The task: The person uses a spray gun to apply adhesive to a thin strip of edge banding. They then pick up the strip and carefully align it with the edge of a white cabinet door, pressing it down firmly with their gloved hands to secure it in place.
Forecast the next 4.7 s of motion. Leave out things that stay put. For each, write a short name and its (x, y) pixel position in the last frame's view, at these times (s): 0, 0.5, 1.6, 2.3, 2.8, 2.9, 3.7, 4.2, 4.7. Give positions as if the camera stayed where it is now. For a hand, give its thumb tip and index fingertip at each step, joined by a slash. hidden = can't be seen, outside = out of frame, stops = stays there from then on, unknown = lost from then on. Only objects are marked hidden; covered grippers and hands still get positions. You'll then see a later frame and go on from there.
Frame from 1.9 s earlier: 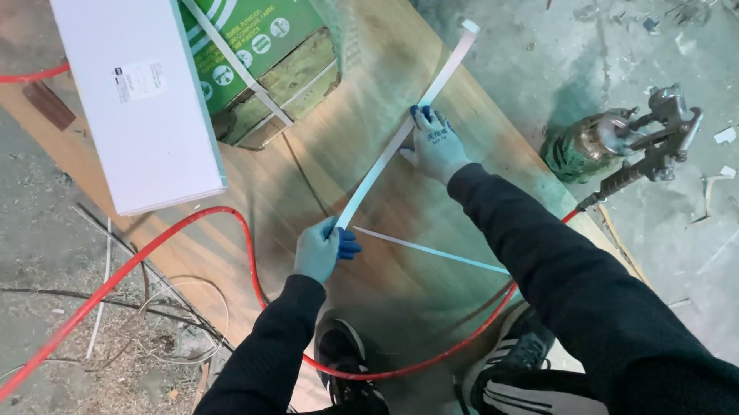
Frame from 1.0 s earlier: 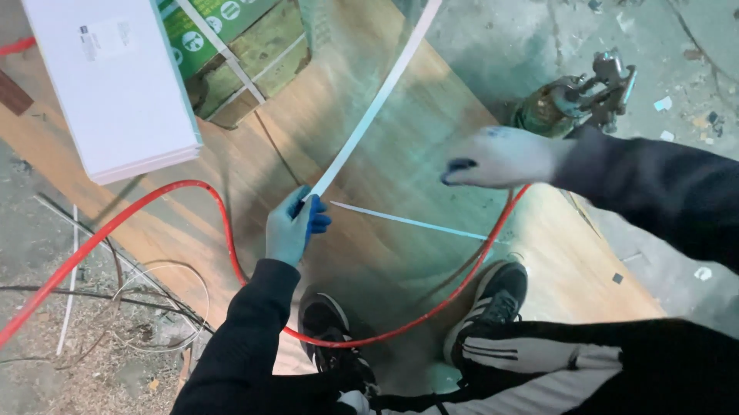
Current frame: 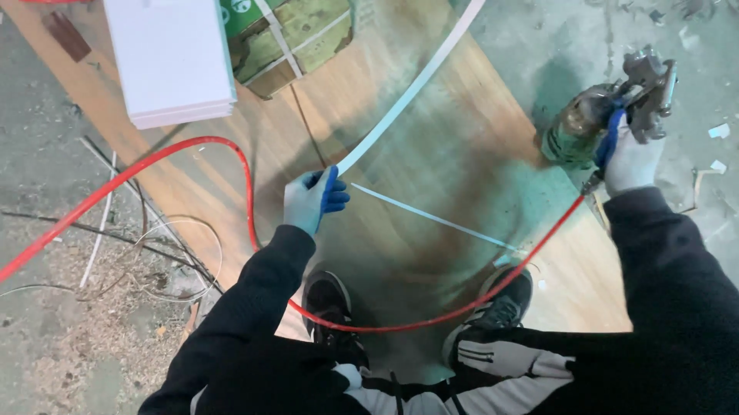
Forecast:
long white edge banding strip: (413, 90) (404, 102) (395, 110) stops
metal spray gun with canister: (612, 113) (434, 202) (429, 213) (422, 221) (418, 228) (430, 217) (494, 161) (494, 161) (471, 187)
left hand: (332, 169)/(337, 176) (330, 182)/(335, 187) (323, 191)/(329, 195) (324, 192)/(327, 197) (319, 195)/(324, 199) stops
right hand: (622, 103)/(640, 78) (424, 207)/(420, 179) (420, 215)/(419, 200) (412, 223)/(408, 204) (406, 234)/(401, 213) (420, 225)/(416, 201) (494, 141)/(473, 123) (496, 153)/(494, 111) (449, 183)/(455, 163)

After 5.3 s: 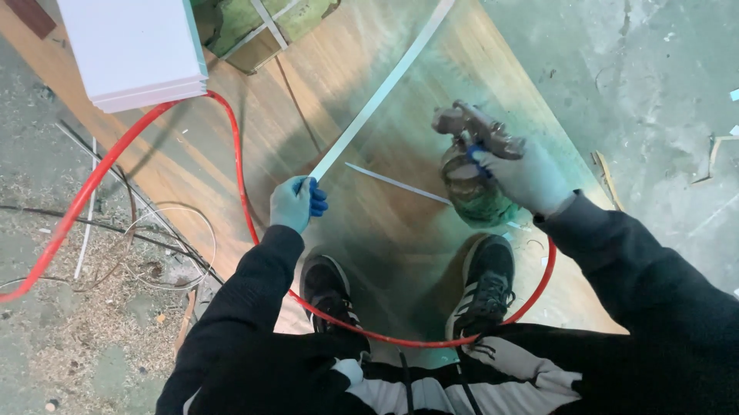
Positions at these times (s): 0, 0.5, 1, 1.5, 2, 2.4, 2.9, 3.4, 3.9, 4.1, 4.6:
long white edge banding strip: (387, 85) (392, 81) (394, 82) (392, 82) (392, 81) (372, 103) (359, 107) (361, 105) (362, 100) stops
metal spray gun with canister: (477, 159) (516, 117) (536, 95) (524, 102) (520, 113) (489, 129) (495, 122) (492, 124) (489, 125) (524, 85) (501, 113)
left hand: (309, 179)/(316, 185) (311, 179)/(320, 184) (313, 178)/(320, 185) (320, 175)/(326, 181) (317, 175)/(324, 184) (280, 213)/(291, 223) (265, 227)/(279, 233) (265, 225)/(277, 234) (261, 221)/(271, 231) (260, 218)/(272, 230) (269, 220)/(274, 227)
right hand: (507, 101)/(513, 95) (516, 103)/(514, 51) (541, 76)/(543, 41) (531, 86)/(522, 78) (522, 104)/(537, 44) (488, 118)/(471, 85) (499, 112)/(493, 64) (486, 110)/(484, 59) (481, 104)/(477, 60) (529, 69)/(534, 12) (498, 91)/(505, 87)

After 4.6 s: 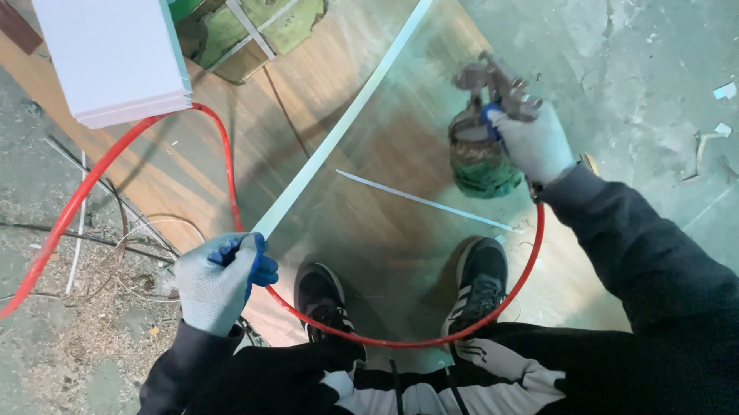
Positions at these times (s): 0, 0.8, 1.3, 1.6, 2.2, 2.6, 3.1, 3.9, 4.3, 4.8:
long white edge banding strip: (351, 114) (351, 115) (351, 115) (345, 122) (335, 136) (349, 124) (349, 123) (379, 81) (379, 79) (388, 54)
metal spray gun with canister: (488, 123) (525, 76) (525, 72) (498, 117) (508, 135) (523, 127) (528, 123) (598, 90) (483, 142) (504, 120)
left hand: (260, 237)/(265, 243) (252, 235)/(264, 246) (249, 236)/(261, 246) (248, 239)/(260, 246) (240, 243)/(254, 243) (251, 247)/(264, 253) (249, 240)/(247, 238) (329, 174)/(279, 128) (297, 201)/(293, 181) (335, 175)/(269, 126)
right hand: (485, 102)/(491, 98) (538, 49)/(535, 33) (538, 39)/(540, 25) (513, 107)/(510, 44) (519, 120)/(528, 73) (540, 113)/(539, 110) (545, 115)/(555, 58) (617, 68)/(623, 51) (484, 129)/(476, 82) (543, 85)/(549, 79)

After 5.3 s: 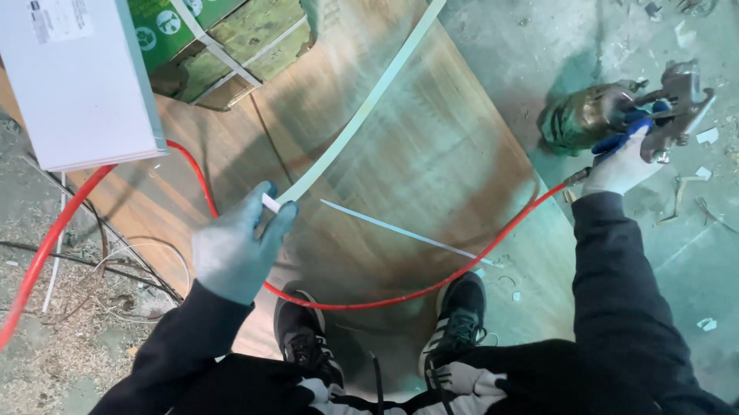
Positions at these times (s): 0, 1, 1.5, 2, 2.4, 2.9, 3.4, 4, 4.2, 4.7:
metal spray gun with canister: (621, 113) (607, 101) stops
right hand: (648, 121)/(664, 125) (667, 284)/(651, 229) unknown

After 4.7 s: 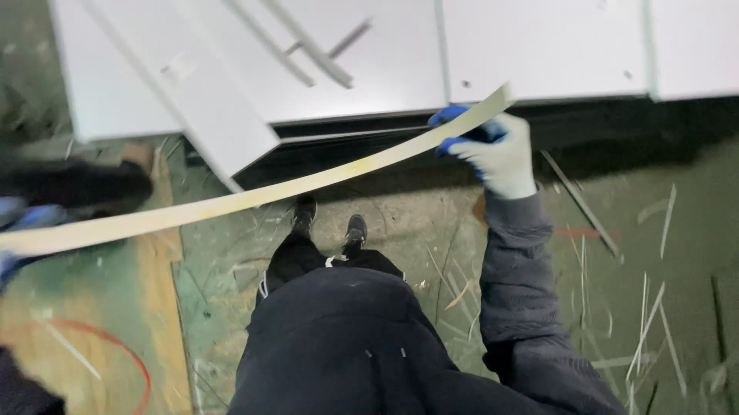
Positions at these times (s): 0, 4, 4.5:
long white edge banding strip: (300, 184) hidden outside
right hand: (434, 157)/(444, 122) outside outside

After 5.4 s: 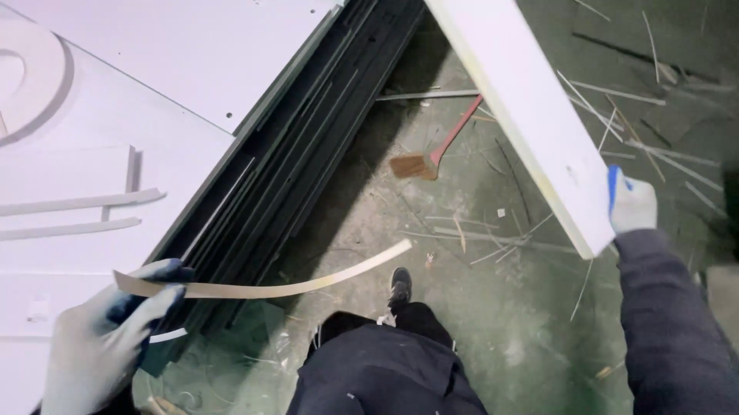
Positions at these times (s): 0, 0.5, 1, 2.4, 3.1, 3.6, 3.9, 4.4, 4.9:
long white edge banding strip: (283, 289) (312, 117) (324, 48) (321, 46) (331, 25) (319, 30) (317, 30) (307, 28) (311, 18)
narrow white cabinet door panel: (525, 104) (315, 2) outside (286, 13) stops
left hand: (175, 294)/(179, 274) (221, 168)/(215, 163) (269, 75)/(258, 79) unknown
right hand: (615, 170)/(618, 203) outside outside outside outside outside outside outside outside

